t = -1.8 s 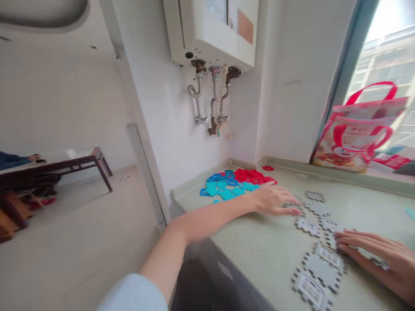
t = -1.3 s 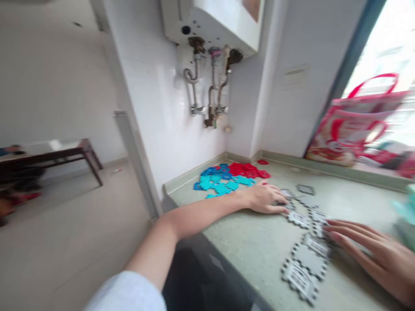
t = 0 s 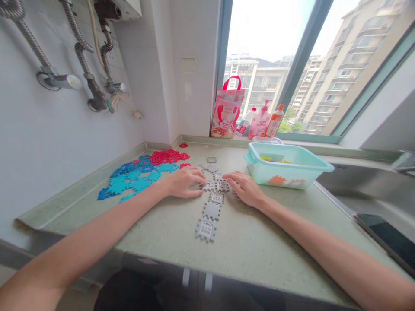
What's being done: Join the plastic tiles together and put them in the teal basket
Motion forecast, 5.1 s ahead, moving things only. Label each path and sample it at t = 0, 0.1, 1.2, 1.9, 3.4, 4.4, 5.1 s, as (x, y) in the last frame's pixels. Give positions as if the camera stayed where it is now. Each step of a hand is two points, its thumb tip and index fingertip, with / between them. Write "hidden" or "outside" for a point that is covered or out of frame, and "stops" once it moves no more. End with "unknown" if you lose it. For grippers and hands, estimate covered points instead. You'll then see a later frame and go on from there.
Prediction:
small stack of grey tiles: (207, 187) (207, 187) (198, 176) (196, 181) (210, 164) (196, 181) (200, 182)
grey patterned tiles: (219, 176) (219, 176) (219, 176) (221, 183) (230, 187) (220, 177) (220, 177)
left hand: (203, 193)/(208, 188) (203, 196)/(206, 190) (199, 181)/(199, 172) (196, 187)/(197, 178) (207, 170)/(214, 162) (197, 189)/(204, 180) (205, 162)/(205, 161)
right hand: (228, 180)/(221, 181) (229, 181)/(221, 181) (233, 181)/(229, 178) (225, 188)/(219, 183) (226, 193)/(220, 186) (228, 173)/(227, 169) (223, 172)/(220, 172)

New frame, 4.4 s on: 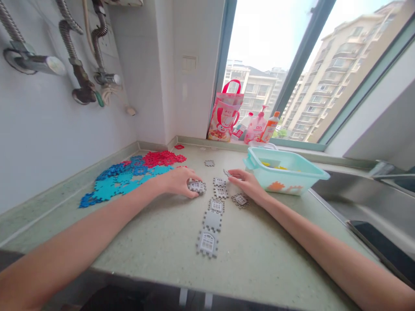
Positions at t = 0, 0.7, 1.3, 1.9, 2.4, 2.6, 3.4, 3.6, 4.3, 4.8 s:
grey window tile: (217, 206) (217, 206) (217, 206) (217, 206) (217, 206) (217, 206) (217, 206) (217, 206) (213, 213) (211, 207)
grey open frame tile: (209, 163) (209, 163) (204, 163) (199, 185) (200, 185) hidden hidden hidden hidden hidden
grey patterned tiles: (220, 183) (220, 183) (220, 183) (220, 183) (220, 183) (220, 182) (224, 181) (228, 178) (232, 193) (242, 197)
grey lattice tile: (220, 193) (220, 193) (220, 193) (220, 193) (220, 193) (220, 193) (220, 193) (220, 193) (213, 209) hidden
left hand: (197, 195)/(204, 185) (205, 166)/(205, 165) (205, 170)/(205, 159) (199, 194)/(201, 182) (200, 199)/(206, 179) (206, 199)/(214, 186) (203, 202)/(212, 199) (203, 208)/(216, 213) (212, 223)/(213, 218) (212, 216)/(214, 205)
right hand: (229, 178)/(227, 174) (224, 177)/(220, 176) (227, 177)/(222, 178) (227, 179)/(221, 178) (230, 185)/(221, 179) (230, 184)/(220, 180) (227, 184)/(223, 179) (235, 187)/(228, 180) (240, 199)/(232, 192) (253, 204)/(240, 197)

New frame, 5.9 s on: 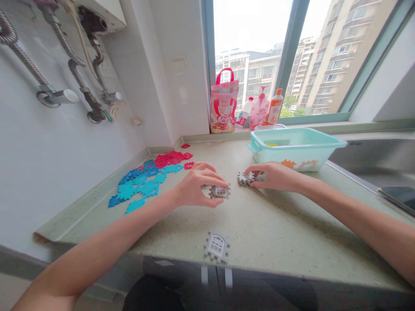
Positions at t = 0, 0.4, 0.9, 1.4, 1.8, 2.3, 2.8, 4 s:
grey window tile: (219, 192) (204, 174) hidden hidden hidden hidden hidden hidden
small stack of grey tiles: (205, 178) (205, 179) (203, 177) (208, 179) (215, 182) (219, 183) (226, 185) hidden
grey patterned tiles: (246, 178) (222, 216) (214, 240) (228, 191) (223, 181) hidden hidden hidden
left hand: (221, 199)/(228, 188) (207, 178)/(210, 170) (207, 180)/(210, 172) (213, 186)/(216, 174) (222, 195)/(222, 175) (214, 196)/(217, 166) (212, 197)/(218, 165) (209, 193)/(214, 168)
right hand: (252, 183)/(245, 176) (235, 226)/(221, 213) (228, 268)/(212, 243) (233, 203)/(225, 191) (225, 189)/(221, 177) (225, 191)/(219, 177) (227, 196)/(221, 178) (306, 123)/(315, 106)

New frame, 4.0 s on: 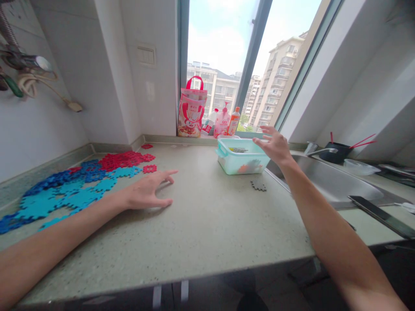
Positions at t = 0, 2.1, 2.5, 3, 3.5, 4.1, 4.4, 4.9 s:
bunch of turquoise tiles: hidden hidden (76, 202) (69, 215) (177, 200) (194, 192) (206, 189) (201, 194)
turquoise open frame tile: hidden hidden hidden hidden (129, 179) (143, 181) (176, 196) (179, 198)
left hand: (170, 200)/(177, 172) (162, 193)/(166, 186) (54, 195)/(64, 185) (81, 240)/(88, 209) (173, 214)/(178, 192) (149, 186)/(143, 184) (179, 209)/(176, 200) (183, 220)/(193, 194)
right hand: (254, 138)/(260, 126) (260, 150)/(259, 141) (223, 174)/(215, 161) (213, 196)/(199, 189) (212, 199)/(199, 192) (208, 210)/(195, 195) (215, 196)/(205, 186) (215, 196)/(213, 194)

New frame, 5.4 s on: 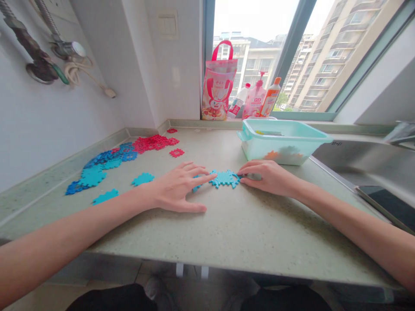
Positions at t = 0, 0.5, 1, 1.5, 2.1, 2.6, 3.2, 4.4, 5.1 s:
bunch of turquoise tiles: (225, 179) (224, 173) (225, 171) (225, 171) (229, 169) (230, 172) (289, 122) (273, 133) (273, 133)
turquoise open frame tile: (200, 183) (189, 185) (203, 190) (218, 196) hidden hidden hidden hidden hidden
plain turquoise tile: (105, 197) (105, 197) (105, 197) (105, 197) (105, 197) (105, 197) (105, 197) (105, 197) (129, 219)
small pile of turquoise tiles: (92, 176) (92, 176) (92, 176) (92, 176) (92, 176) (92, 176) (92, 176) hidden (113, 179)
left hand: (205, 211)/(219, 179) (184, 197)/(193, 190) (192, 196)/(198, 188) (205, 213)/(216, 187) (201, 192)/(211, 179) (200, 192)/(207, 182) (198, 191)/(205, 181) (132, 175)/(133, 163) (146, 196)/(140, 173)
right hand: (242, 180)/(236, 178) (239, 184)/(229, 176) (229, 195)/(222, 194) (226, 206)/(229, 197) (238, 173)/(230, 165) (235, 177)/(230, 171) (288, 128)/(290, 121) (238, 186)/(226, 183) (239, 190)/(226, 185)

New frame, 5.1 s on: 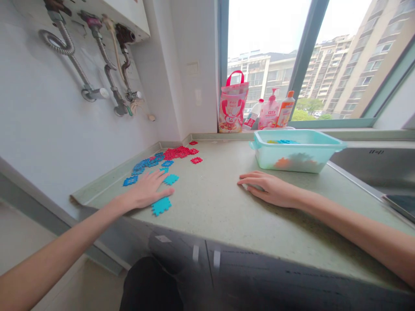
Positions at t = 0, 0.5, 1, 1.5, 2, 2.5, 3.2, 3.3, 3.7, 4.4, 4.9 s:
plain turquoise tile: (161, 206) (215, 204) (225, 201) (226, 194) (233, 192) (241, 193) (235, 184) (235, 185) (236, 186) (239, 193) (239, 194)
plain turquoise tile: (171, 179) (212, 183) (219, 177) (219, 177) (219, 177) (219, 177) (226, 174) hidden hidden hidden hidden
small pile of turquoise tiles: (152, 175) (211, 169) (219, 167) (219, 167) (219, 167) (219, 167) (219, 167) (219, 167) (219, 167) (218, 171) (215, 172)
plain turquoise tile: hidden (148, 184) (177, 175) (204, 167) (208, 166) (207, 170) (209, 170) (210, 171) (212, 174) stops
left hand: (173, 190)/(169, 174) (225, 190)/(221, 173) (168, 191)/(172, 174) (213, 175)/(213, 158) (209, 171)/(217, 165) (208, 176)/(212, 169) (214, 177)/(215, 168) (214, 178)/(216, 169) (217, 181)/(218, 173) (215, 183)/(220, 172) (213, 185)/(216, 176)
right hand: (248, 190)/(236, 186) (244, 191)/(233, 180) (242, 204)/(230, 177) (231, 197)/(221, 189) (238, 199)/(231, 190) (247, 201)/(239, 193) (230, 183)/(225, 177) (231, 183)/(225, 178) (232, 189)/(227, 179) (231, 186)/(224, 177) (233, 195)/(222, 180)

